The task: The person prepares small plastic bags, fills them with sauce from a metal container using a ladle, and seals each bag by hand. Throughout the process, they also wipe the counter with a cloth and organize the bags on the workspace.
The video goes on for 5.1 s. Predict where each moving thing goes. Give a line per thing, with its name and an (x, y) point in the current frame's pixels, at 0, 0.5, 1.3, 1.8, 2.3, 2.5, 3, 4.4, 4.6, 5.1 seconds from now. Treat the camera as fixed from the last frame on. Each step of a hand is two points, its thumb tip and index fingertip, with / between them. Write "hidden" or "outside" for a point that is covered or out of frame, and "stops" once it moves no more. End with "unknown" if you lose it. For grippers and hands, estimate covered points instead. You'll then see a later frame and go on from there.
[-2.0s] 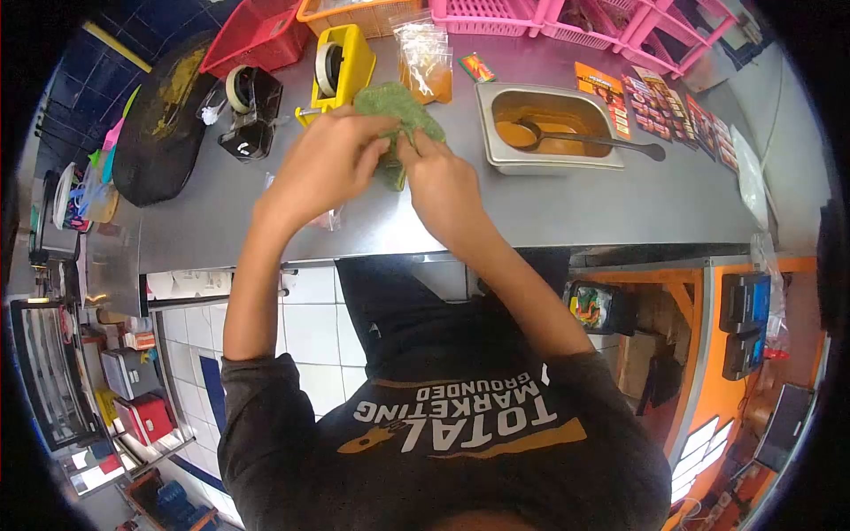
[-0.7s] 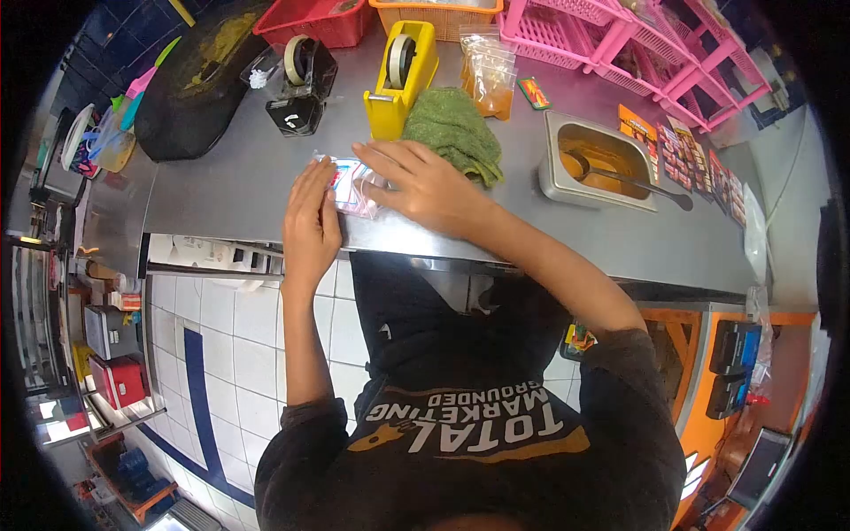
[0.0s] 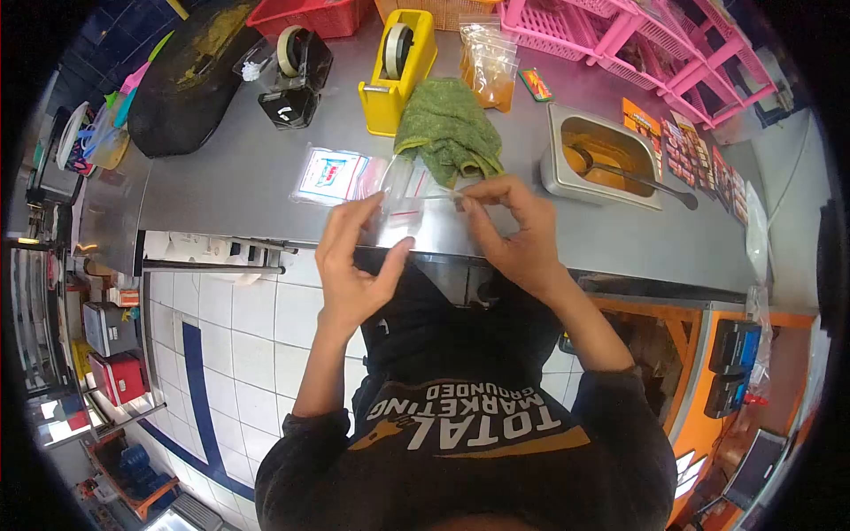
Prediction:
small clear zip bag: (425, 212) (444, 245) (459, 277) (455, 289) (464, 283) (468, 285) (489, 261) (521, 156) (521, 180) (514, 199)
left hand: (403, 238)/(382, 197) (431, 270)/(431, 270) (447, 292)/(446, 304) (469, 315)/(464, 321) (473, 311)/(472, 318) (472, 298)/(470, 309) (483, 258)/(475, 260) (485, 156)/(485, 138) (498, 178)/(503, 168) (515, 220)/(475, 223)
right hand: (470, 204)/(474, 197) (483, 242)/(484, 232) (492, 262)/(499, 249) (469, 306)/(469, 299) (478, 298)/(472, 294) (485, 295)/(478, 289) (497, 262)/(506, 259) (545, 172)/(570, 156) (553, 179)/(561, 166) (537, 241)/(583, 234)

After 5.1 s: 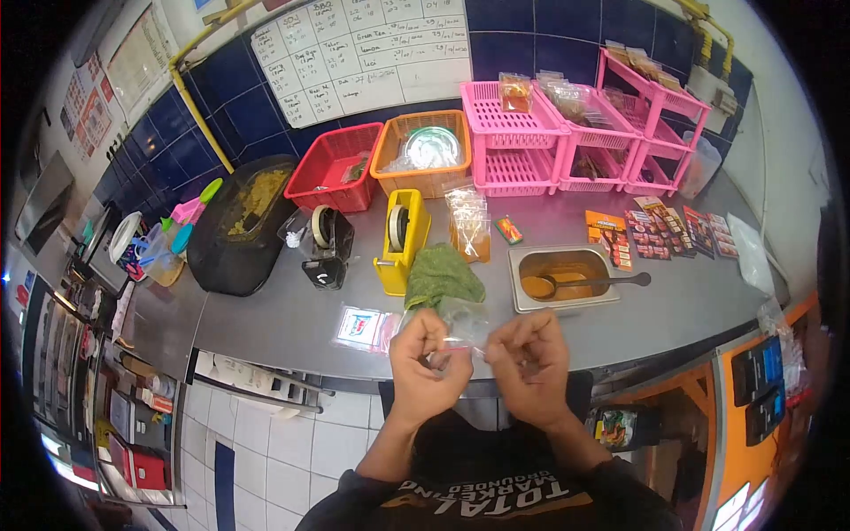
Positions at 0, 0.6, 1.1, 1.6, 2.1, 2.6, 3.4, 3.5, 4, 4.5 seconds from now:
black ladle: (588, 283) (588, 283) (588, 283) (588, 283) (584, 283) (582, 282) (620, 223) (618, 224) (624, 240) (638, 245)
small clear zip bag: (465, 329) (478, 312) (500, 307) (512, 317) (494, 291) (503, 269) (548, 243) stops
left hand: (470, 343)/(442, 347) (474, 315)/(465, 326) (501, 341)/(509, 319) (509, 324)/(514, 288) (497, 305)/(490, 273) (511, 285)/(501, 257) (556, 256)/(537, 233) stops
right hand: (484, 352)/(514, 340) (492, 304)/(512, 304) (506, 294)/(521, 296) (558, 329)/(553, 312) (631, 270)/(618, 273) (646, 274)/(631, 275) (696, 227)/(678, 221) (696, 227)/(678, 221) (699, 249)/(678, 235) (707, 272)/(691, 260)

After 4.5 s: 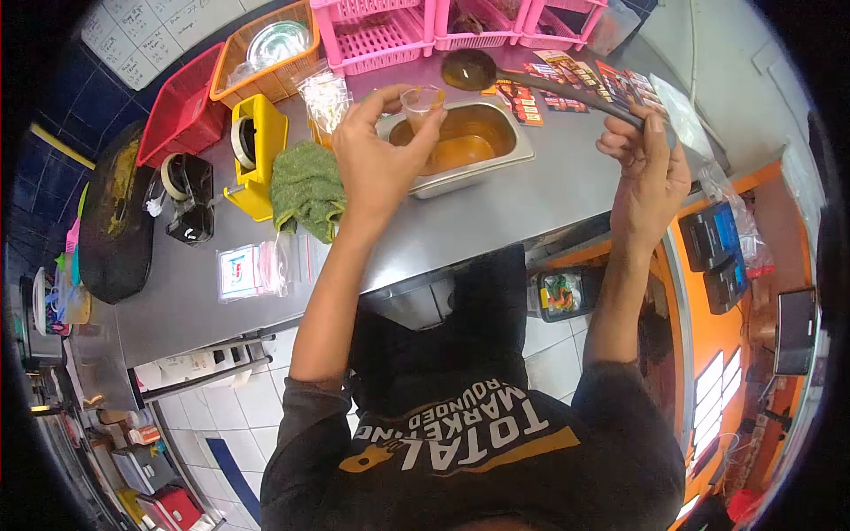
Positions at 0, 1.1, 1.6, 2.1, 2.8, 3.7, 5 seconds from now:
black ladle: (547, 85) (490, 141) stops
small clear zip bag: (422, 106) (420, 312) (431, 331) (430, 310) (404, 313) (372, 329) (318, 189)
left hand: (437, 116)/(409, 94) (425, 329)/(415, 299) (416, 333)/(420, 329) (423, 312)/(413, 319) (396, 332)/(384, 329) (366, 336)/(365, 330) (276, 185)/(280, 192)
right hand: (657, 119)/(628, 103) (433, 313)/(430, 310) (445, 328)/(435, 334) (440, 310)/(450, 309) (404, 322)/(405, 310) (390, 326)/(389, 318) (391, 236)/(391, 199)

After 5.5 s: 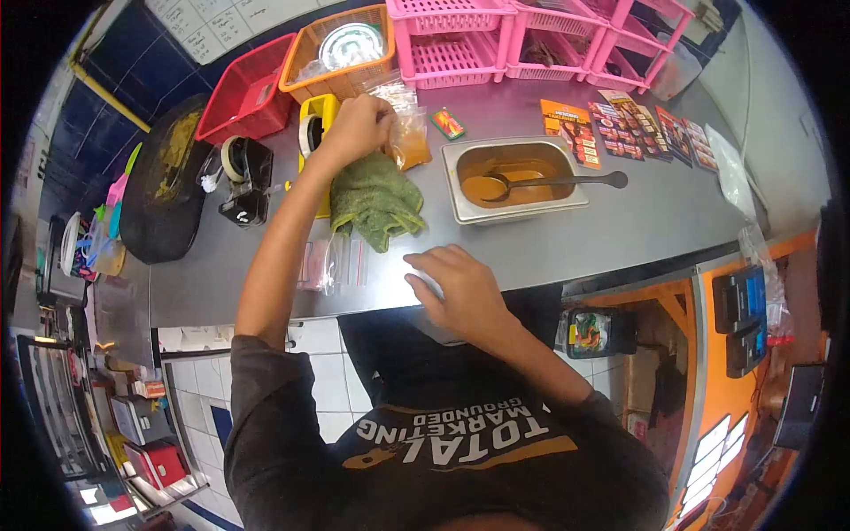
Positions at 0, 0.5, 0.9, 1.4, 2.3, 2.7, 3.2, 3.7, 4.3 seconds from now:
small clear zip bag: (353, 263) (349, 261) (358, 270) (366, 283) (399, 277) (394, 252) (414, 240) (423, 253) (425, 242)
left hand: (389, 118)/(389, 113) (285, 260)/(286, 243) (324, 304)/(321, 291) (392, 311)/(384, 299) (403, 301)/(400, 305) (398, 278)/(395, 288) (404, 263)/(406, 245) (401, 258)/(408, 252) (413, 243)/(380, 257)
right hand: (414, 281)/(413, 262) (357, 267)/(356, 255) (386, 291)/(383, 278) (384, 291)/(396, 288) (415, 303)/(418, 300) (418, 283)/(426, 278) (441, 260)/(440, 250) (446, 255)/(446, 240) (435, 280)/(466, 262)

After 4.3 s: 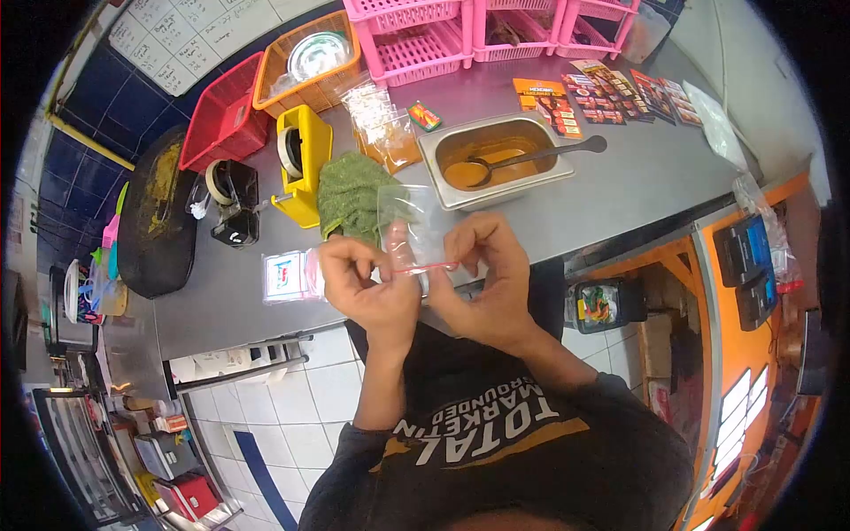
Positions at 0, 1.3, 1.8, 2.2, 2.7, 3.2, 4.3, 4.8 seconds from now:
black ladle: (526, 157) (530, 156) (530, 165) (533, 149) (557, 82) (563, 78) (575, 101) (561, 152)
small clear zip bag: (410, 232) (425, 209) (414, 201) (419, 165) (455, 131) (463, 126) (465, 130) (460, 134)
left hand: (400, 235)/(368, 254) (440, 223)/(420, 189) (431, 216)/(408, 180) (439, 180)/(415, 147) (477, 141)/(442, 112) (483, 137)/(446, 111) (483, 133)/(452, 111) (479, 146)/(449, 120)
right hand: (427, 269)/(454, 246) (582, 139)/(572, 147) (585, 143)/(566, 150) (609, 144)/(592, 143) (653, 91)/(629, 86) (665, 78)/(640, 72) (677, 114)/(650, 100) (616, 137)/(634, 125)

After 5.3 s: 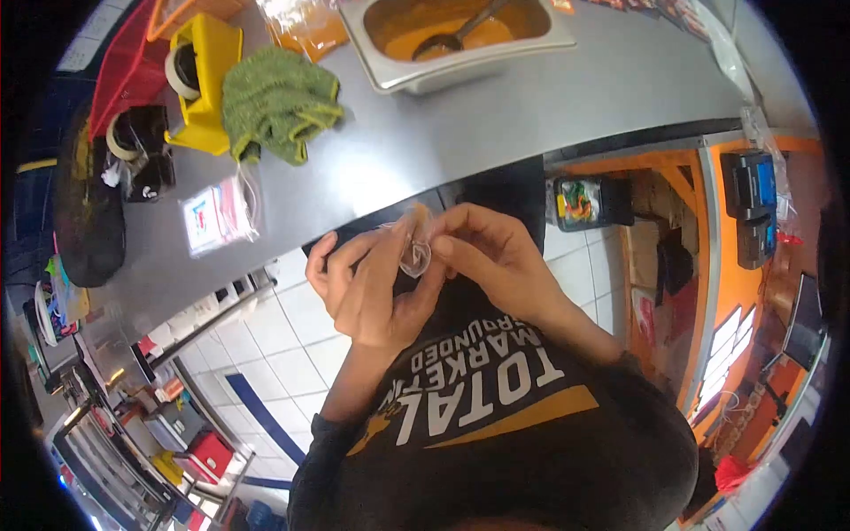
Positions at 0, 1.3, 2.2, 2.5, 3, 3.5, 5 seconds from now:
small clear zip bag: (416, 244) (432, 234) (380, 223) (332, 211) (313, 206) (277, 149) (311, 25)
left hand: (429, 249)/(403, 221) (424, 247)/(412, 220) (352, 227)/(367, 216) (281, 231)/(313, 220) (278, 207)/(271, 208) (232, 151)/(226, 152) (176, 168)/(174, 154)
right hand: (440, 246)/(425, 243) (446, 226)/(468, 223) (404, 208)/(408, 201) (370, 205)/(371, 194) (303, 202)/(311, 186) (247, 137)/(254, 117) (270, 202)/(247, 192)

